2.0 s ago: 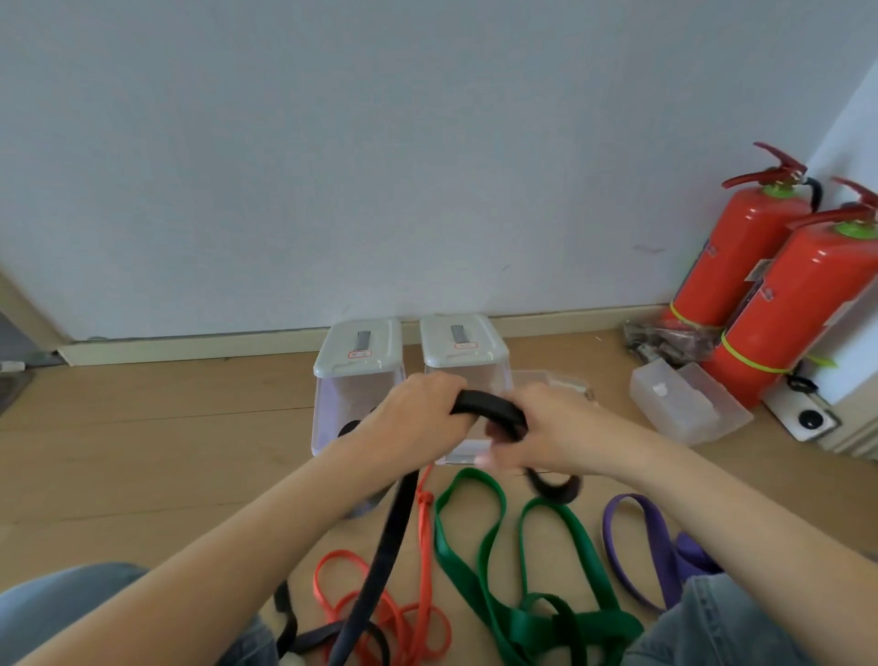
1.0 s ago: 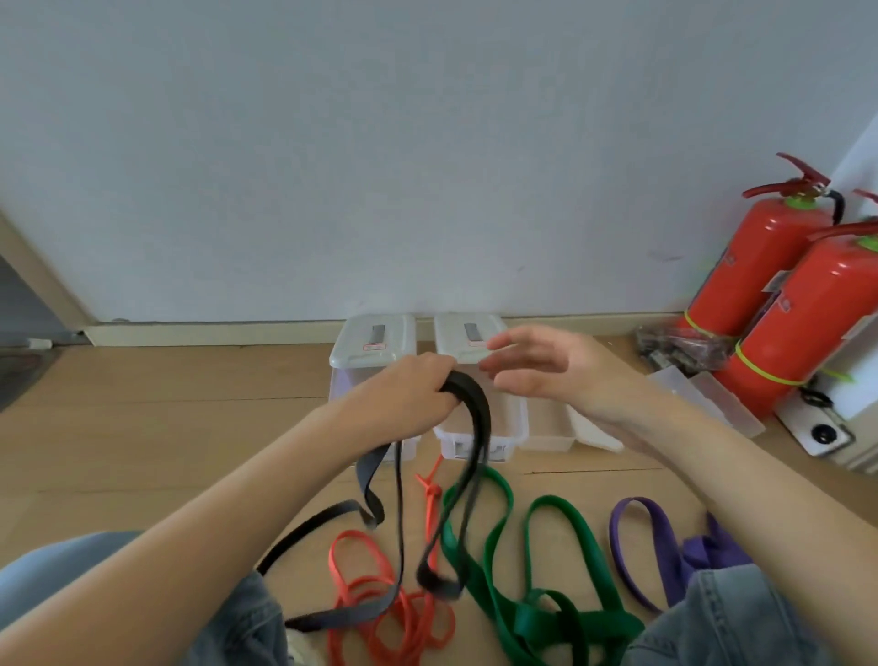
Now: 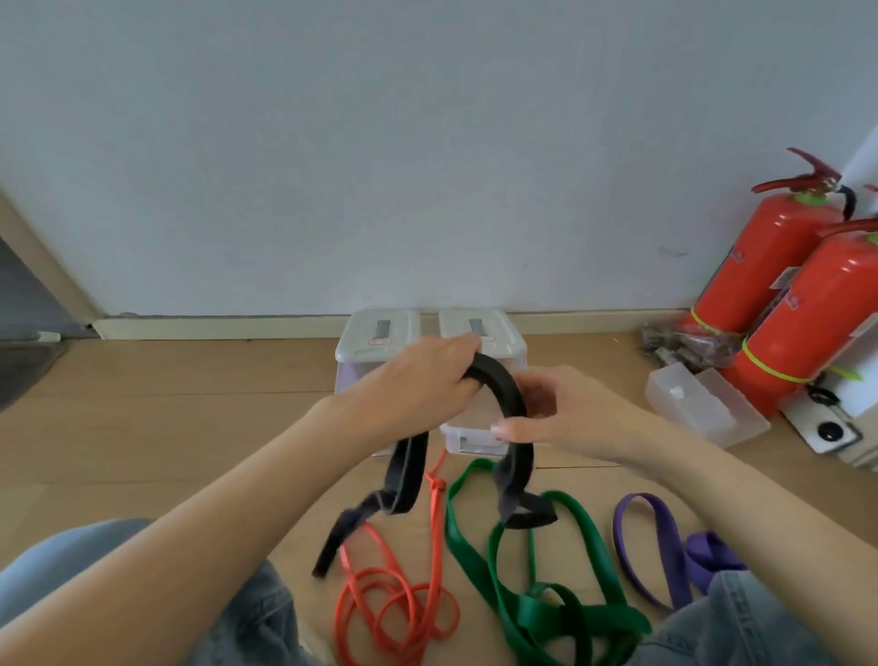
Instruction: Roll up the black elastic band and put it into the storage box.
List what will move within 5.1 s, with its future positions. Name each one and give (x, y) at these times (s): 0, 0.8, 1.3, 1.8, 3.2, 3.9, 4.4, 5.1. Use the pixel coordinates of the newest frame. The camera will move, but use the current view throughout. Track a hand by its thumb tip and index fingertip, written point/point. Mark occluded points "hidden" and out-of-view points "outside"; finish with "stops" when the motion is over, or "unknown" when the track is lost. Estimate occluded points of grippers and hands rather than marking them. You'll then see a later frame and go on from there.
black elastic band: (497, 379) (493, 379) (501, 307) (544, 405) (547, 493) (573, 488) (565, 484) (549, 498)
left hand: (480, 361)/(475, 369) (483, 362)/(473, 360) (458, 379)/(450, 405) (457, 421)/(444, 437) (484, 413)/(475, 424) (501, 382)/(498, 384) (496, 369)/(494, 384) (485, 444)/(497, 427)
right hand: (482, 434)/(482, 413) (473, 439)/(468, 406) (551, 384)/(545, 374) (542, 338)/(527, 326) (514, 411)/(482, 394) (502, 384)/(498, 371) (497, 394)/(489, 351) (495, 417)/(477, 397)

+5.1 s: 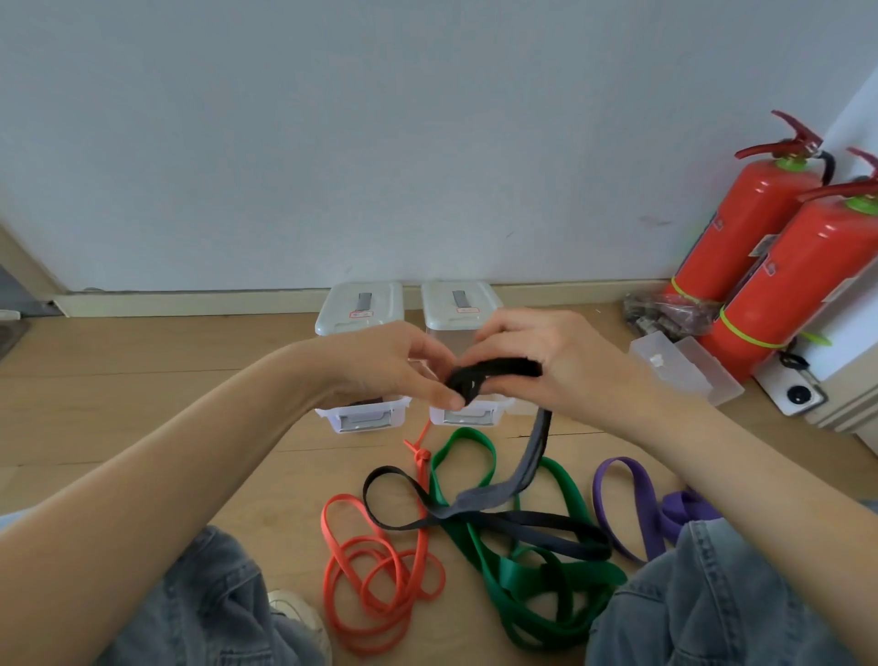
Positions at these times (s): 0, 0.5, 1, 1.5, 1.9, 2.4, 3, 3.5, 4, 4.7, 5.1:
black elastic band: (531, 460) (524, 431) (503, 436) (479, 396) (472, 308) (475, 323) (470, 322) (461, 266) (494, 322) (469, 292) (473, 348)
left hand: (467, 409)/(478, 392) (463, 328)/(466, 330) (469, 381)/(475, 358) (471, 332)/(476, 301) (467, 331)/(467, 307) (469, 350)/(478, 307) (470, 356)/(478, 326) (457, 290)/(454, 276) (472, 344)/(485, 293) (470, 314)/(468, 291) (470, 365)/(461, 340)
right hand: (476, 381)/(458, 361) (479, 349)/(483, 315) (477, 364)/(456, 342) (476, 326)/(491, 294) (482, 317)/(488, 281) (483, 335)/(481, 304) (479, 341)/(483, 303) (475, 313)/(495, 297) (487, 317)/(479, 286) (478, 315)/(501, 280) (475, 349)/(466, 311)

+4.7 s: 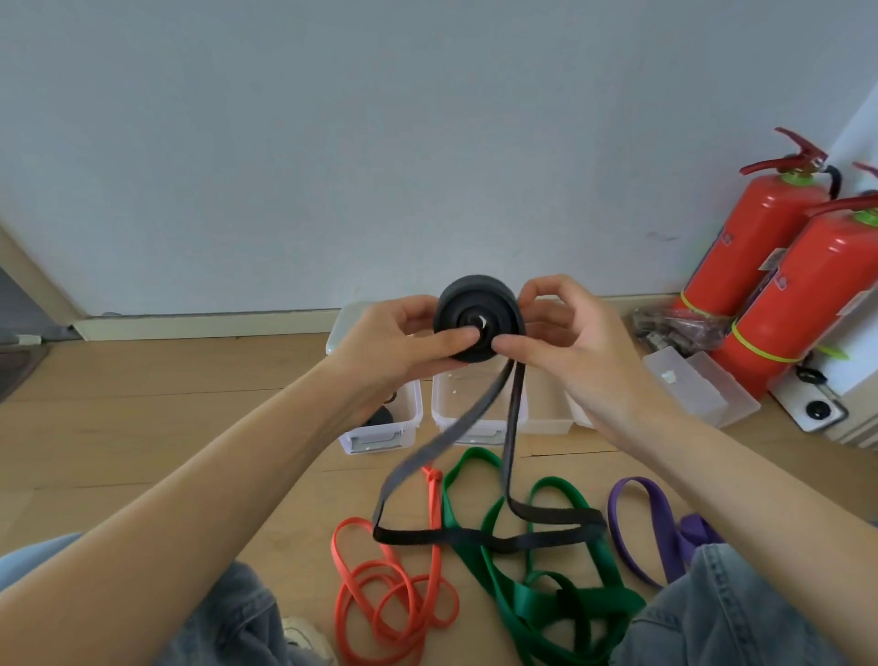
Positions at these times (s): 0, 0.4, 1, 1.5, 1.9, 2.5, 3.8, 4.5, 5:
black elastic band: (480, 317) (484, 372) (485, 358) (482, 316) (492, 371) (480, 298) (471, 341) (486, 349) (499, 391)
left hand: (482, 339)/(479, 316) (482, 389)/(473, 365) (473, 375)/(481, 341) (468, 329)/(473, 307) (484, 381)/(491, 355) (461, 316)/(464, 294) (453, 345)/(463, 323) (458, 356)/(466, 325) (465, 394)/(485, 353)
right hand: (489, 340)/(511, 305) (487, 374)/(477, 337) (501, 356)/(493, 323) (504, 323)/(520, 300) (495, 359)/(496, 333) (499, 332)/(525, 305) (501, 333)/(494, 285) (500, 344)/(506, 296) (497, 370)/(482, 340)

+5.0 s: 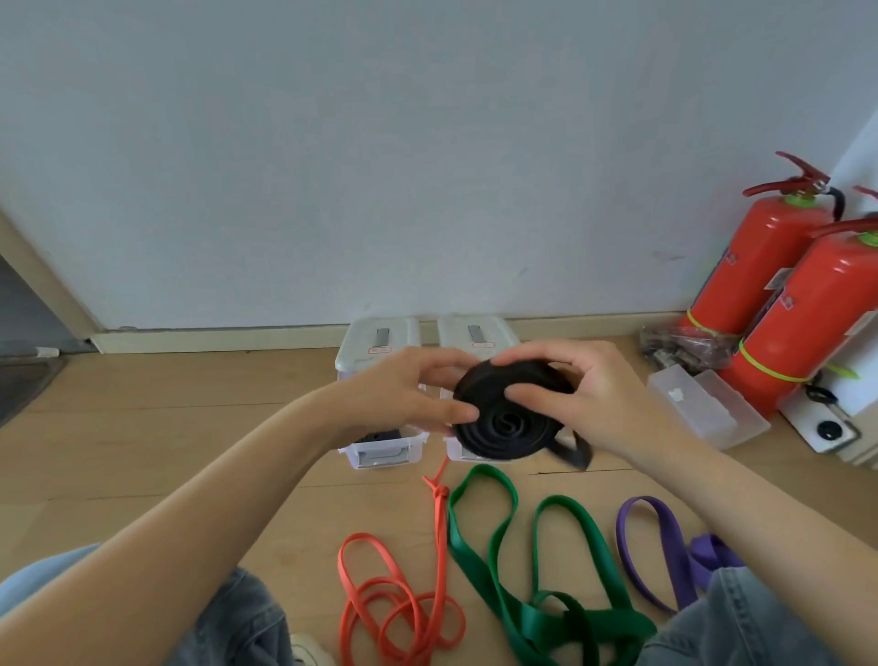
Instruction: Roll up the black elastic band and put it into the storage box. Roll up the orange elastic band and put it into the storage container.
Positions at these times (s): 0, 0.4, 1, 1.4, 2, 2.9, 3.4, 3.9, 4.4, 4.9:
black elastic band: (508, 409) (497, 374) (493, 331) (511, 410) (514, 425) (395, 403) (359, 396) (358, 413) (357, 409) (374, 419)
left hand: (474, 412)/(493, 372) (458, 376)/(472, 352) (466, 339)/(475, 323) (493, 392)/(498, 380) (500, 382)/(508, 380) (389, 406)/(392, 416) (339, 422)/(338, 401) (341, 424)/(337, 403) (341, 422)/(334, 402) (343, 493)/(341, 485)
right hand: (505, 389)/(492, 360) (507, 375)/(523, 326) (510, 340)/(527, 295) (519, 391)/(497, 337) (522, 383)/(532, 354) (396, 459)/(415, 401) (363, 438)/(383, 401) (391, 439)/(386, 423) (399, 397)/(388, 388) (439, 445)/(422, 442)

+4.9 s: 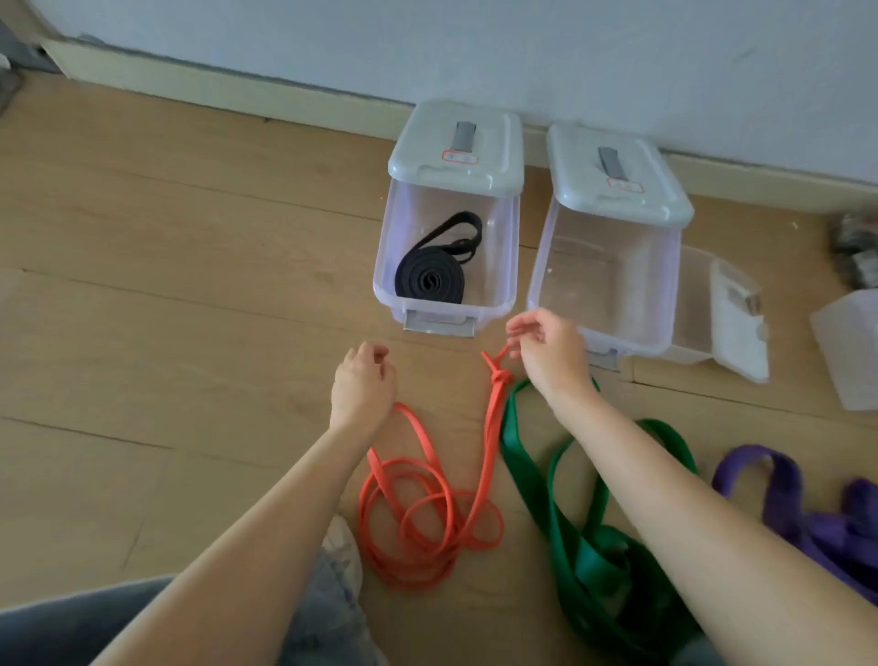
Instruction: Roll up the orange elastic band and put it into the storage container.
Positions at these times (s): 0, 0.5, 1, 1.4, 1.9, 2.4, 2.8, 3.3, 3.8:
orange elastic band: (435, 494) (441, 494) (437, 493) (436, 486) (485, 494) (753, 574) (778, 513) (719, 541) (747, 531)
left hand: (381, 365)/(379, 351) (454, 453)/(448, 466) (427, 425)/(414, 423) (434, 415)/(437, 403) (580, 444)/(582, 453) outside outside unknown
right hand: (530, 336)/(507, 327) (454, 471)/(453, 450) (531, 434)/(505, 406) (491, 404)/(475, 394) (639, 401)/(615, 332) unknown

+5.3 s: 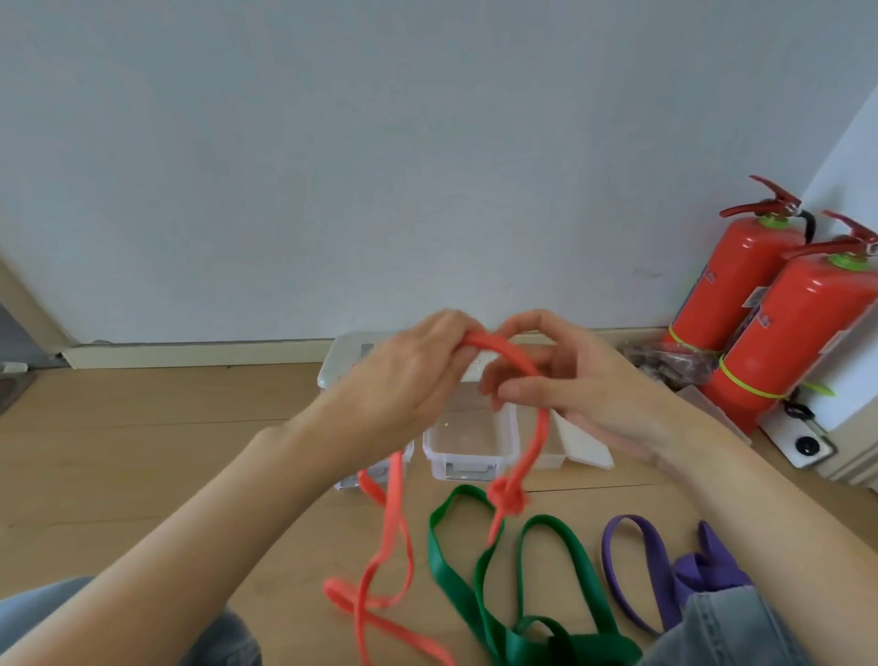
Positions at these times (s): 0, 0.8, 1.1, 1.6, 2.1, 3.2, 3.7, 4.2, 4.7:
orange elastic band: (494, 343) (475, 398) (487, 364) (467, 369) (472, 329) (479, 374) (476, 369) (491, 343) (482, 373)
left hand: (476, 337)/(484, 339) (474, 434)/(474, 437) (487, 379)/(486, 390) (457, 428)/(451, 449) (471, 368)/(457, 392) (483, 374)/(480, 391) (441, 370)/(457, 388) (455, 351)/(459, 350) (461, 403)/(463, 417)
right hand: (495, 401)/(491, 350) (508, 386)/(503, 362) (494, 443)/(478, 401) (543, 339)/(544, 322) (475, 431)/(492, 370) (490, 410)/(510, 375) (509, 383)/(513, 364) (527, 365)/(546, 345) (507, 380)/(519, 363)

